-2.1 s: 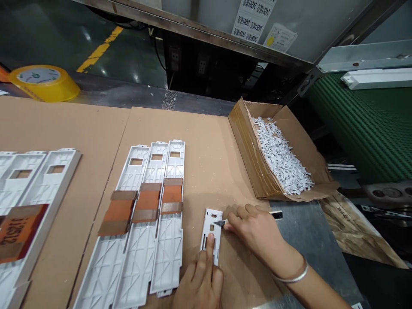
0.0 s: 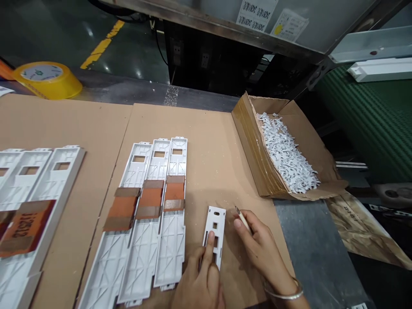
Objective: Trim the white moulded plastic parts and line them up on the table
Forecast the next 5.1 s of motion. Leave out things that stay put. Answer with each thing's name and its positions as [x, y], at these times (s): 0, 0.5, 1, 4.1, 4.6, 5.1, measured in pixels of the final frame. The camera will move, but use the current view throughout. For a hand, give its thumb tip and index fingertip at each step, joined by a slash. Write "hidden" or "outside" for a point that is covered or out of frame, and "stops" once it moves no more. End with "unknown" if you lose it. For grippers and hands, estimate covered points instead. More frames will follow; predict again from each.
white slotted ladder-like plastic part: [212, 249] outside outside hidden hidden hidden
trimming knife with cream handle: [245, 223] [235, 271] outside hidden hidden hidden
long white plastic part with square window: [385, 70] [385, 70] [385, 70] [379, 85] [403, 77] [211, 193]
left hand: [213, 278]/[217, 276] [168, 279]/[173, 243] outside/[164, 288] unknown

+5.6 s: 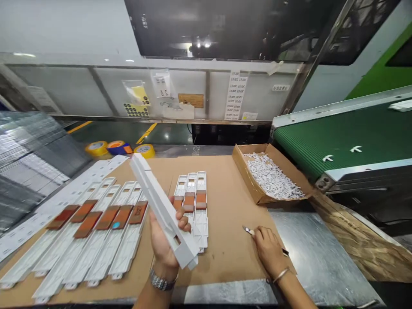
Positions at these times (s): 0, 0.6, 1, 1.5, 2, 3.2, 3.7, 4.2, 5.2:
trimming knife with cream handle: [265, 241] [213, 288] [212, 289] [212, 290] [229, 281] [230, 264] [248, 252] [261, 259] [224, 280]
long white plastic part with square window: [164, 210] [170, 223] [171, 223] [174, 222] [172, 216] [160, 223] [180, 226] [191, 271] [183, 216]
left hand: [158, 209]/[172, 199] [164, 219]/[177, 207] [166, 219]/[176, 209] [167, 220]/[178, 211] [172, 219]/[184, 207] [195, 229]/[186, 227] [191, 233]/[191, 227] [156, 235]/[169, 247] [191, 217]/[190, 215]
right hand: [255, 232]/[253, 236] [212, 286]/[216, 306] [209, 285]/outside [210, 288]/outside [229, 284]/[218, 271] [233, 272]/[234, 247] [249, 258]/[247, 239] [249, 254]/[246, 257] [226, 279]/[228, 297]

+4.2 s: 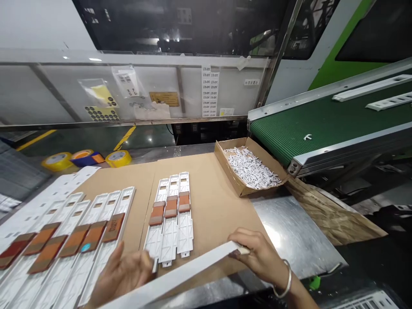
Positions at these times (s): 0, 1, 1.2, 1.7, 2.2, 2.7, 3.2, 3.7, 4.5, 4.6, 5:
trimming knife with cream handle: [243, 250] [208, 278] [207, 276] [209, 276] [209, 277] [224, 266] [223, 254] [218, 258] [218, 255] [221, 251] [225, 253]
long white plastic part with square window: [171, 280] [160, 222] [162, 222] [166, 221] [167, 222] [160, 216] [153, 218] [141, 223] [143, 223] [143, 223] [149, 221]
left hand: [129, 250]/[147, 258] [168, 222]/[168, 220] [169, 223]/[169, 218] [173, 221]/[170, 231] [174, 222]/[172, 234] [178, 220]/[170, 214] [184, 233]/[162, 218] [183, 230]/[155, 222] [184, 231]/[159, 224] [184, 231]/[159, 223] [187, 229]/[161, 220]
right hand: [230, 248]/[228, 252] [210, 278]/[213, 296] [208, 276]/[212, 296] [208, 275]/[215, 296] [207, 278]/[214, 299] [211, 274]/[215, 243] [221, 252]/[213, 235] [218, 263]/[216, 247] [218, 262]/[217, 248] [222, 256]/[220, 245] [226, 260]/[224, 246]

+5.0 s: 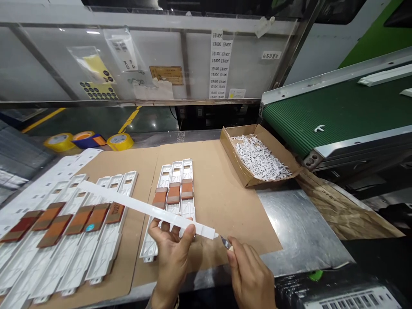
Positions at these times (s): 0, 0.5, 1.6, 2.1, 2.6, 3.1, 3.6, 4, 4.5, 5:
trimming knife with cream handle: [230, 247] [235, 238] [241, 223] [237, 207] [231, 200] [227, 202] stops
long white plastic part with square window: [149, 209] [162, 207] [216, 232] [211, 221] [217, 226] [217, 222] stops
left hand: [190, 221]/[163, 209] [194, 222]/[170, 208] [203, 258]/[207, 234] [199, 214]/[207, 194] [224, 236]/[222, 216] [217, 227]/[223, 217] unknown
right hand: [231, 254]/[229, 239] [236, 244]/[234, 234] [239, 224]/[236, 215] [237, 210]/[233, 204] [232, 201]/[231, 202] [228, 200]/[230, 206] [228, 200]/[231, 206] [229, 201]/[232, 206] [227, 198]/[231, 202] [227, 197]/[232, 204]

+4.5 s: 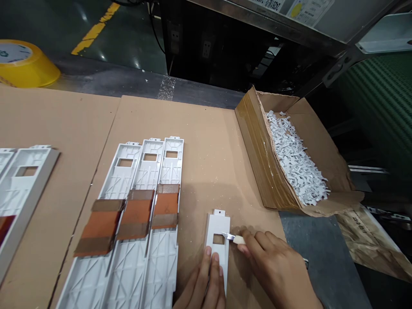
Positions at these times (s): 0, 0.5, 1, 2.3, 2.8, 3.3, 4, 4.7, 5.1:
trimming knife with cream handle: [239, 240] [240, 240] [246, 240] hidden [246, 281] [229, 278] stops
long white plastic part with square window: [215, 271] [215, 272] [215, 274] outside [205, 296] [207, 288] stops
left hand: [217, 289]/[220, 269] [217, 290]/[221, 269] [217, 290]/[221, 269] outside outside/[211, 281] outside/[210, 276] unknown

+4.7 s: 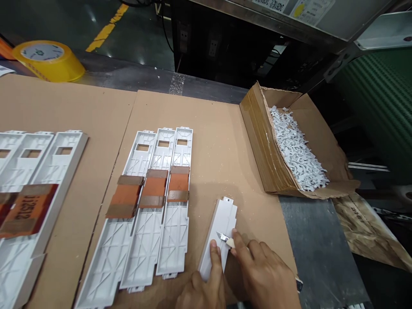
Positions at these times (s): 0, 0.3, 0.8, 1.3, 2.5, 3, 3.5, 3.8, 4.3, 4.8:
trimming knife with cream handle: [232, 244] [232, 244] [229, 253] [228, 259] hidden hidden hidden outside outside outside
long white plastic part with square window: [213, 259] [212, 259] [213, 258] [213, 258] hidden hidden outside outside hidden hidden
right hand: [239, 251]/[234, 232] [242, 251]/[235, 232] [228, 254]/[219, 230] [231, 259]/[212, 239] unknown

